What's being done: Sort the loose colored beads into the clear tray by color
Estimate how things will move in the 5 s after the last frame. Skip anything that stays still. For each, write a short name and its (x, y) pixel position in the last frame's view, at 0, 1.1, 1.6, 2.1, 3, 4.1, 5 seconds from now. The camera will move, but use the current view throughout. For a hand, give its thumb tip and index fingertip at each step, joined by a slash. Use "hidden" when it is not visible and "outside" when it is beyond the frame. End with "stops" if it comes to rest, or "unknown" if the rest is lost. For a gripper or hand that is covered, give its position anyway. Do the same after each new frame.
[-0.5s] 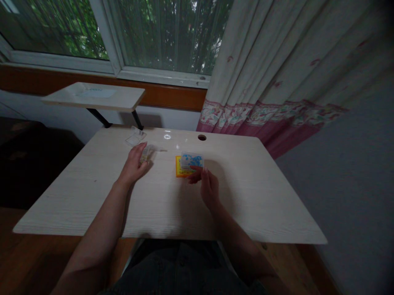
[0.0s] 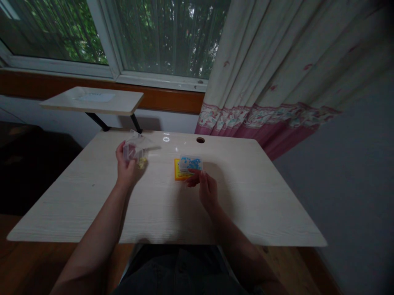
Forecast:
small clear hinged box: (137, 150) (168, 166) (143, 151) (126, 141) stops
clear hinged box for blue beads: (191, 164) (191, 164) (191, 164) (191, 164) (186, 166) (175, 169) (183, 179)
blue beads: (192, 163) (192, 163) (192, 163) (192, 163) (186, 167) (174, 170) (184, 188)
left hand: (139, 157)/(125, 143) (161, 169)/(162, 159) unknown
right hand: (202, 172)/(189, 172) (192, 173)/(190, 164) (197, 171)/(191, 165) (206, 168)/(202, 161) (189, 174)/(189, 161) (180, 177)/(176, 169) (206, 158)/(196, 158)

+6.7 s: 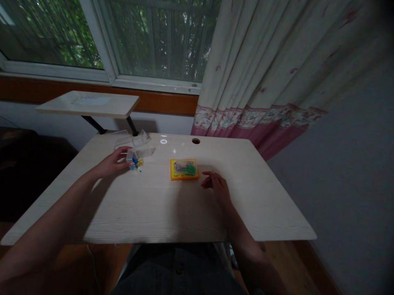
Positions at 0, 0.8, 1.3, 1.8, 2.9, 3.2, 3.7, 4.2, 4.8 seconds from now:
clear hinged box for blue beads: (138, 156) (139, 150) (135, 147) hidden (141, 162) (118, 145) hidden hidden (121, 141)
left hand: (133, 165)/(132, 149) (135, 162)/(136, 145) (127, 157)/(123, 142) unknown
right hand: (213, 171)/(202, 173) (213, 172)/(203, 173) (214, 172)/(203, 173) (213, 171)/(203, 173) (215, 171)/(204, 173) (215, 171)/(204, 174) (215, 171)/(204, 173) (205, 175)/(201, 172) (183, 177)/(182, 163)

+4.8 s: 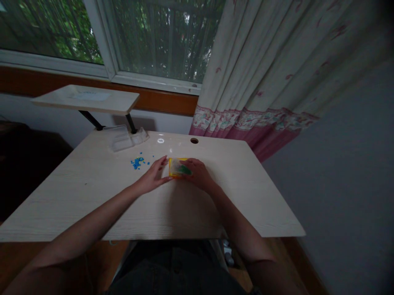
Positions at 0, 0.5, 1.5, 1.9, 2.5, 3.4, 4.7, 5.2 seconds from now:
clear hinged box for green beads: (181, 168) (171, 176) (187, 210) (154, 187) (130, 155) (143, 153) hidden (118, 137)
green beads: (184, 170) (176, 181) (194, 222) (158, 191) (128, 159) (141, 162) stops
left hand: (171, 178)/(168, 157) (174, 185)/(171, 173) (170, 234)/(181, 197) (142, 200)/(143, 175) (125, 164)/(122, 148) (137, 162)/(140, 144) unknown
right hand: (181, 175)/(181, 162) (178, 186)/(173, 173) (201, 176)/(193, 174) (216, 183)/(204, 182) (225, 217)/(218, 214) stops

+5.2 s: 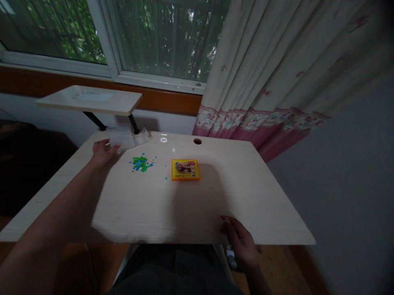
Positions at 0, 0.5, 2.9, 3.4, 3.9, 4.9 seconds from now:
clear hinged box for green beads: (121, 138) hidden (130, 135) (131, 136) (120, 135) (120, 135)
orange hinged box: (185, 170) (185, 170) (185, 170) (185, 170) (186, 170) (162, 166)
right hand: (227, 222)/(221, 218) (228, 222)/(221, 218) (228, 221)/(221, 217) (227, 221)/(220, 217) (194, 186)/(197, 165) (165, 181)/(169, 159)

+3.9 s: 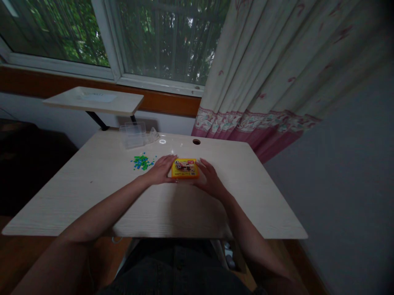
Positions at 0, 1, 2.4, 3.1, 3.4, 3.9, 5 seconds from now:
orange hinged box: (185, 169) (162, 165) (165, 161) (162, 148) (147, 143) (146, 144) (145, 148)
dark brown beads: hidden hidden (167, 170) (153, 162) (138, 156) (141, 152) (137, 160)
left hand: (176, 182)/(176, 157) (156, 176)/(153, 152) (154, 169)/(151, 144) (145, 150)/(145, 148) (130, 145)/(128, 141) (135, 149)/(130, 140) (130, 149)/(126, 143)
right hand: (193, 183)/(196, 164) (165, 179)/(169, 158) unknown

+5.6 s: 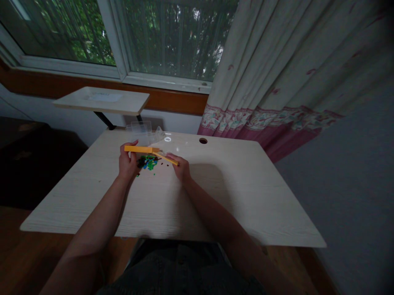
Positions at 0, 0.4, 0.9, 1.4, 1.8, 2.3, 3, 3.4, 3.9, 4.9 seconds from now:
orange hinged box: (151, 152) (153, 148) (169, 132) (186, 143) (176, 139) stops
left hand: (136, 149)/(134, 144) (137, 149)/(134, 142) (143, 150)/(132, 137) (138, 149)/(130, 137) (138, 149)/(132, 138) (144, 150)/(140, 139) (187, 200)/(189, 178) (187, 202)/(188, 183) (187, 201)/(188, 182) unknown
right hand: (171, 161)/(166, 155) (173, 158)/(169, 154) (185, 140)/(185, 138) (197, 144)/(198, 143) (190, 135)/(189, 137) (197, 141)/(201, 136) (206, 195)/(211, 177) (205, 199)/(210, 182) stops

